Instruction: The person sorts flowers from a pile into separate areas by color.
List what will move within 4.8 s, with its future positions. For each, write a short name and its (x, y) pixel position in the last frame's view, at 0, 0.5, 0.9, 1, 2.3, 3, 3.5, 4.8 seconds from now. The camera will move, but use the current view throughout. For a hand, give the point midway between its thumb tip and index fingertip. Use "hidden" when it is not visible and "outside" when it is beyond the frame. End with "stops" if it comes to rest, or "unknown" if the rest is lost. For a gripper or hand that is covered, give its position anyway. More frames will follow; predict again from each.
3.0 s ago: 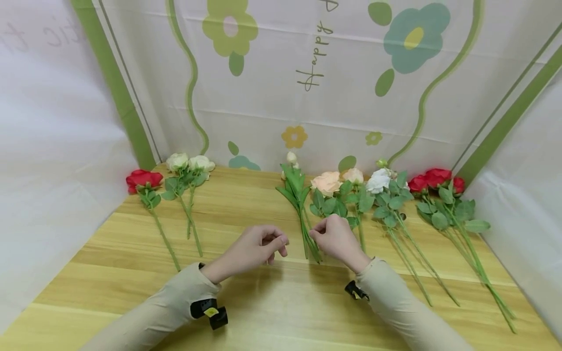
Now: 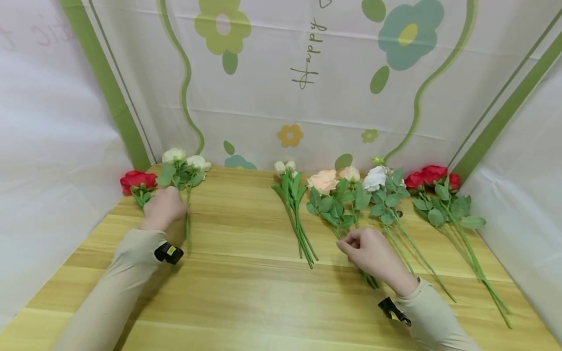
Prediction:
cream rose with long stem: (179, 198) (189, 173) (192, 140) (210, 152) (265, 216) (256, 218) stops
left hand: (176, 208) (191, 180) (218, 179) (238, 193) (263, 279) (260, 277) (236, 238) (182, 214)
right hand: (340, 250) (340, 249) (325, 248) (313, 248) (267, 227) (271, 215) (298, 230) (312, 254)

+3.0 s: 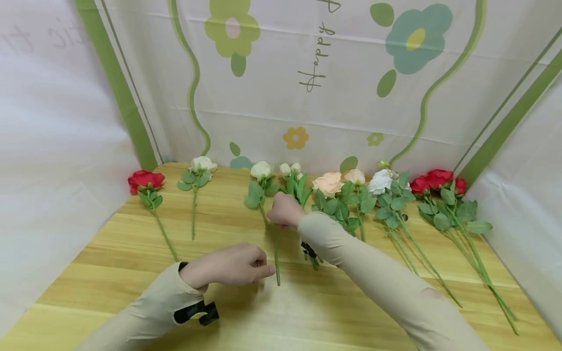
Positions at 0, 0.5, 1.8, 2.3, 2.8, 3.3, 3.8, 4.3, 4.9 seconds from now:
cream rose with short stem: (195, 194) (195, 194) (196, 193) (196, 183) (235, 179) (265, 184) (271, 189) (265, 194) (269, 202)
left hand: (267, 277) (243, 239) (189, 214) (196, 208) (242, 207) (276, 219) (280, 226) (263, 227) (257, 232)
right hand: (277, 216) (304, 232) (319, 256) (318, 255) (296, 234) (275, 243) (273, 247) (278, 247) (283, 238)

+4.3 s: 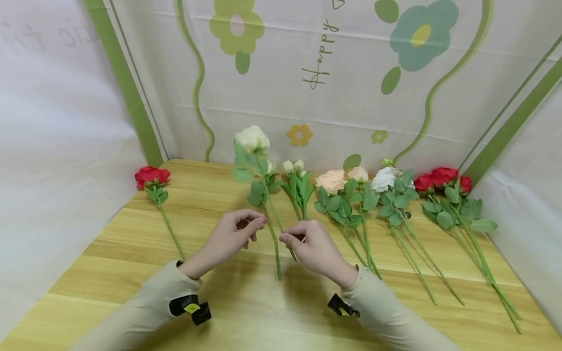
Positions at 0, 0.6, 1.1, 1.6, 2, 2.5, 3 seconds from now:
cream rose with short stem: (268, 190) (272, 199) (273, 203) (266, 204) stops
left hand: (266, 223) (260, 228) (262, 231) (262, 235) (263, 237) (263, 239) (262, 228)
right hand: (280, 243) (285, 235) (287, 235) (277, 236) (279, 236) (308, 238) (332, 242)

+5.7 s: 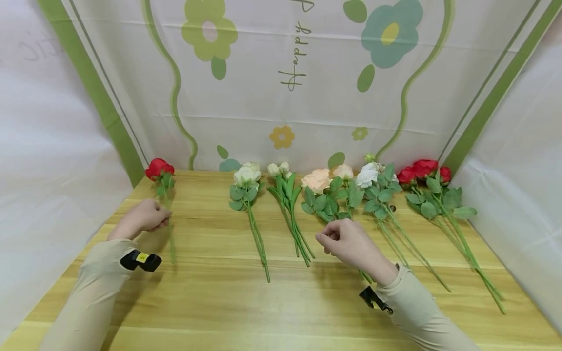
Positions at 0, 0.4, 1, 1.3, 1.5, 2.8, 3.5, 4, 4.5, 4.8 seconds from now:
red rose: (167, 207) (183, 198) (212, 196) (226, 195) (236, 197) (258, 219) (265, 229) (284, 218) (310, 212) (320, 209)
left hand: (166, 221) (182, 211) (213, 209) (228, 214) (236, 218) (265, 240) (270, 248) (269, 243) stops
right hand: (319, 244) (318, 243) (316, 245) (312, 247) (308, 250) (270, 289) (271, 287) (290, 270) (317, 262) (327, 258)

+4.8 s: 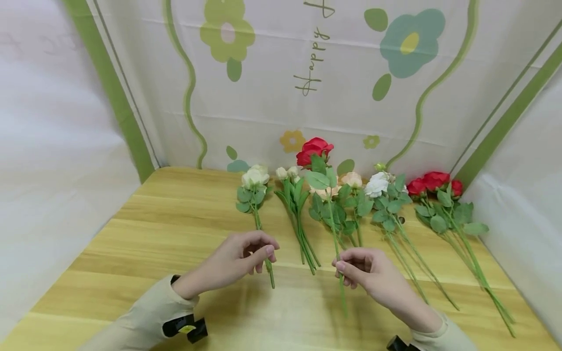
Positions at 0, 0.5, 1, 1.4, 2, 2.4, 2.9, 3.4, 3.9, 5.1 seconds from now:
red rose: (333, 220) (364, 221) (391, 218) (415, 210) (459, 208) (462, 210) (462, 211) (458, 214) (455, 216) (453, 217)
left hand: (275, 251) (272, 252) (272, 252) (270, 250) (260, 243) (253, 244) (257, 250) (257, 254) stops
right hand: (336, 268) (366, 267) (396, 256) (422, 249) (466, 237) (474, 239) (473, 237) unknown

